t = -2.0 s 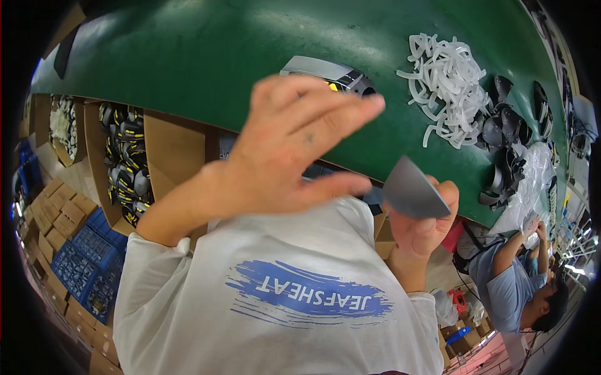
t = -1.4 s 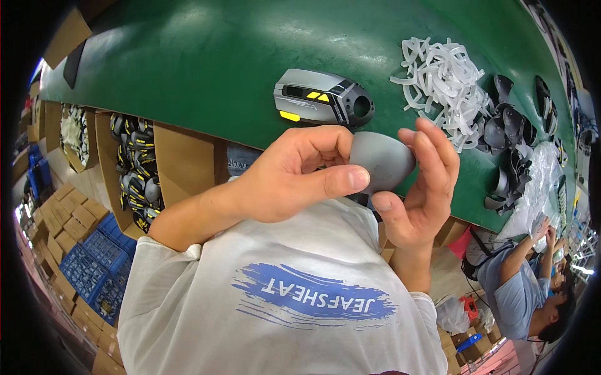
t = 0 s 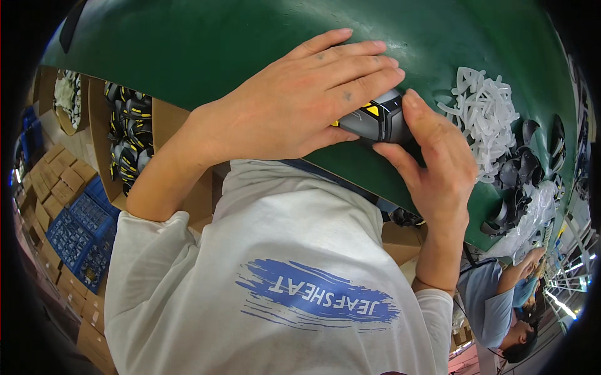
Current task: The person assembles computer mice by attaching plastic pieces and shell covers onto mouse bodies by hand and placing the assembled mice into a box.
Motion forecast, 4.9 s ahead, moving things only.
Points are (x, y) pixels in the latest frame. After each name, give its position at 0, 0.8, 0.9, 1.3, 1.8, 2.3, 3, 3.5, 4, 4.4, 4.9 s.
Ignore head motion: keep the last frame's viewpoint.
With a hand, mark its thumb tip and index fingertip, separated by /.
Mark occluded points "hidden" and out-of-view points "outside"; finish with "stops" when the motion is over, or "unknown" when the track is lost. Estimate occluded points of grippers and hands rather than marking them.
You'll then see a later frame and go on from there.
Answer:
gray and yellow mouse body: (364, 116) (365, 104) (367, 100) (360, 115) (368, 196) (387, 191) (392, 187) (107, 85) hidden hidden hidden
dark gray shell cover: (399, 120) (392, 124) (405, 115) (431, 133) (412, 214) (431, 184) (435, 190) (107, 54) hidden hidden hidden
gray and yellow mouse body: hidden hidden hidden hidden hidden hidden hidden hidden hidden (567, 138) (556, 127)
left hand: (339, 132)/(399, 76) (354, 116)/(386, 53) (354, 117)/(382, 54) (349, 162)/(383, 69) (360, 215)/(389, 178) (371, 214)/(426, 144) (381, 230)/(414, 117) (95, 115)/(97, 67) (89, 125)/(89, 132) unknown
right hand: (377, 146)/(404, 101) (439, 3)/outside unknown

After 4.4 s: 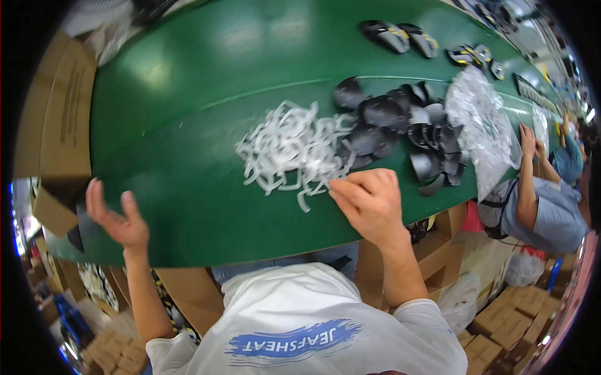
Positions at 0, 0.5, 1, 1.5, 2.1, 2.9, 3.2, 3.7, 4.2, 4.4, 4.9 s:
gray and yellow mouse body: (385, 36) (394, 38) (221, 58) (166, 207) (241, 223) (246, 229) (243, 229) (248, 229) (233, 227) (235, 225) (256, 225)
translucent curved plastic strip: hidden hidden (344, 172) (370, 183) (270, 227) (257, 227) (257, 226) (261, 226) hidden hidden hidden
dark gray shell cover: hidden hidden hidden hidden hidden hidden hidden hidden (412, 170) (412, 170) (411, 191)
left hand: (122, 192)/(96, 184) (387, 42)/(397, 17) (227, 73)/(220, 30) (136, 188)/(162, 155) (248, 240)/(227, 201) (255, 244)/(239, 204) (252, 244)/(236, 203) (255, 245)/(241, 204) (243, 243)/(224, 201) (247, 242)/(226, 202) (260, 241)/(250, 203)
right hand: (335, 194)/(337, 183) (334, 193)/(335, 185) (352, 192)/(358, 174) (359, 200)/(372, 169) (271, 235)/(272, 230) (265, 248)/(253, 222) (276, 239)/(250, 225) (291, 234)/(257, 233) (311, 219)/(286, 206) (426, 183)/(433, 171) (419, 206)/(430, 176)

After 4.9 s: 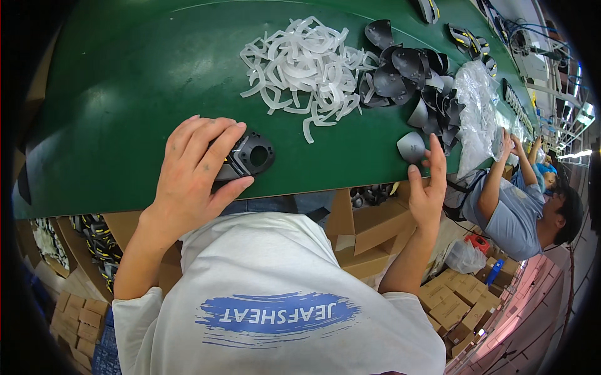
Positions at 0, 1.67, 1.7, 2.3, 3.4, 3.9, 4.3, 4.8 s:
gray and yellow mouse body: (239, 157) (241, 159) (240, 155) (234, 151) (226, 187) (214, 173) (206, 175) (215, 178)
dark gray shell cover: (411, 147) (250, 157) (250, 154) (241, 150) (248, 186) (234, 172) (233, 165) (249, 176)
left hand: (239, 178)/(238, 126) (243, 178)/(244, 110) (241, 175)/(237, 105) (244, 168)/(220, 111) (240, 203)/(222, 170) (237, 180)/(216, 165) (224, 189)/(208, 158) (231, 179)/(225, 164)
right hand: (409, 166)/(427, 139) (267, 169)/(262, 126) (269, 166)/(262, 123) (240, 43)/(219, 9) (253, 178)/(233, 169) (241, 169)/(234, 161) (240, 162)/(211, 146) (254, 168)/(233, 159)

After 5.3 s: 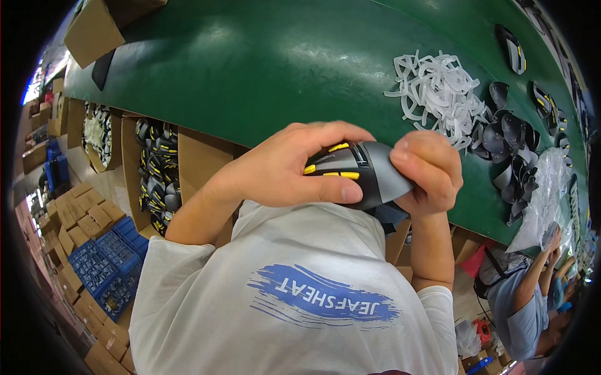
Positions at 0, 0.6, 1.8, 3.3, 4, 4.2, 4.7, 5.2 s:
gray and yellow mouse body: (340, 169) (345, 165) (296, 94) (286, 134) hidden hidden hidden hidden
dark gray shell cover: (387, 173) (383, 163) (325, 81) (314, 115) hidden hidden hidden hidden
gray and yellow mouse body: (511, 49) (511, 49) (511, 49) (511, 49) (511, 49) (511, 49) (511, 49) (503, 15)
translucent curved plastic strip: hidden hidden hidden hidden hidden hidden (439, 150) (463, 150)
left hand: (356, 207)/(364, 143) (339, 170)/(359, 133) (310, 110)/(285, 53) (316, 157)/(289, 91) (134, 166)/(127, 178) (128, 136)/(115, 139) (456, 18)/outside (463, 8)/outside
right hand: (377, 160)/(392, 147) (358, 199)/(371, 136) (478, 113)/(436, 146) (317, 141)/(299, 100) (454, 135)/(453, 120) (443, 160)/(452, 146) (435, 165)/(445, 164) (449, 166)/(459, 167)

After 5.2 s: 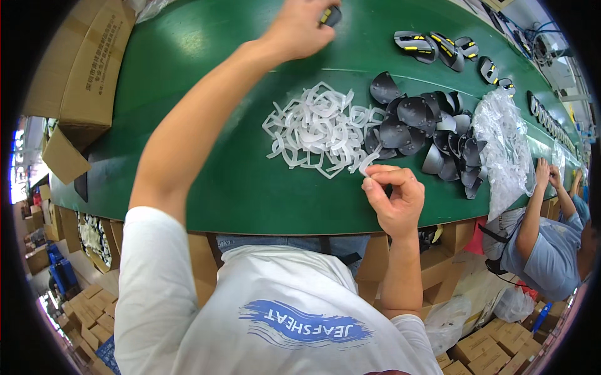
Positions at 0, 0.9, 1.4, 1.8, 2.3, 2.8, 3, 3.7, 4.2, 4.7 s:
gray and yellow mouse body: (327, 16) (220, 201) (238, 199) (241, 197) (242, 200) (244, 199) (245, 200) (245, 196) (234, 187) (242, 182)
translucent curved plastic strip: (369, 161) (250, 205) (249, 197) (254, 202) (251, 196) (261, 193) hidden hidden hidden hidden
left hand: (319, 27)/(326, 3) (214, 212)/(221, 167) (228, 206)/(245, 166) (230, 208)/(247, 166) (255, 214)/(248, 166) (255, 215)/(251, 165) (255, 216)/(253, 165) (251, 210)/(254, 173) (242, 202)/(231, 163) (247, 202)/(237, 158)
right hand: (362, 182)/(370, 178) (256, 192)/(243, 184) (262, 194)/(240, 186) (264, 194)/(249, 186) (266, 199)/(246, 190) (279, 210)/(256, 197) (276, 217)/(257, 198) (283, 201)/(255, 185) (356, 187)/(353, 161) (432, 181)/(428, 158)

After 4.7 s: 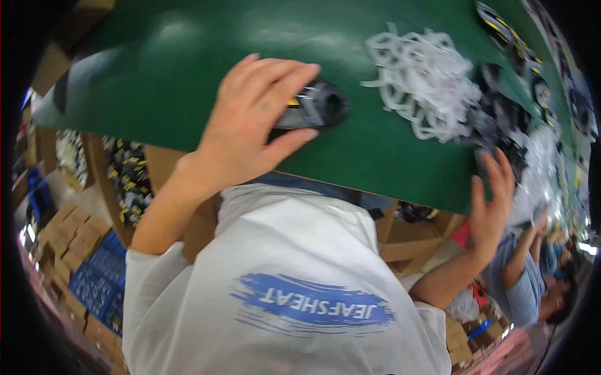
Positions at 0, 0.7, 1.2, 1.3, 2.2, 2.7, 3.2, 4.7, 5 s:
gray and yellow mouse body: (308, 105) (306, 107) (333, 137) (337, 143) (333, 144) (326, 129) (308, 138) (92, 197) hidden
dark gray shell cover: (485, 159) (452, 174) (424, 178) (419, 178) (355, 141) (344, 139) (361, 139) (87, 183) hidden
left hand: (297, 132)/(311, 70) (296, 129)/(310, 71) (317, 157)/(348, 103) (321, 163)/(356, 111) (325, 163)/(359, 102) (324, 142)/(333, 76) (320, 166)/(323, 108) (99, 188)/(86, 197) (116, 201)/(97, 216)
right hand: (481, 176)/(486, 154) (441, 183)/(466, 148) (414, 178)/(436, 146) (405, 178)/(428, 145) (360, 164)/(352, 124) (359, 34)/outside (346, 168)/(346, 102) (475, 150)/(481, 140) (417, 156)/(432, 130)

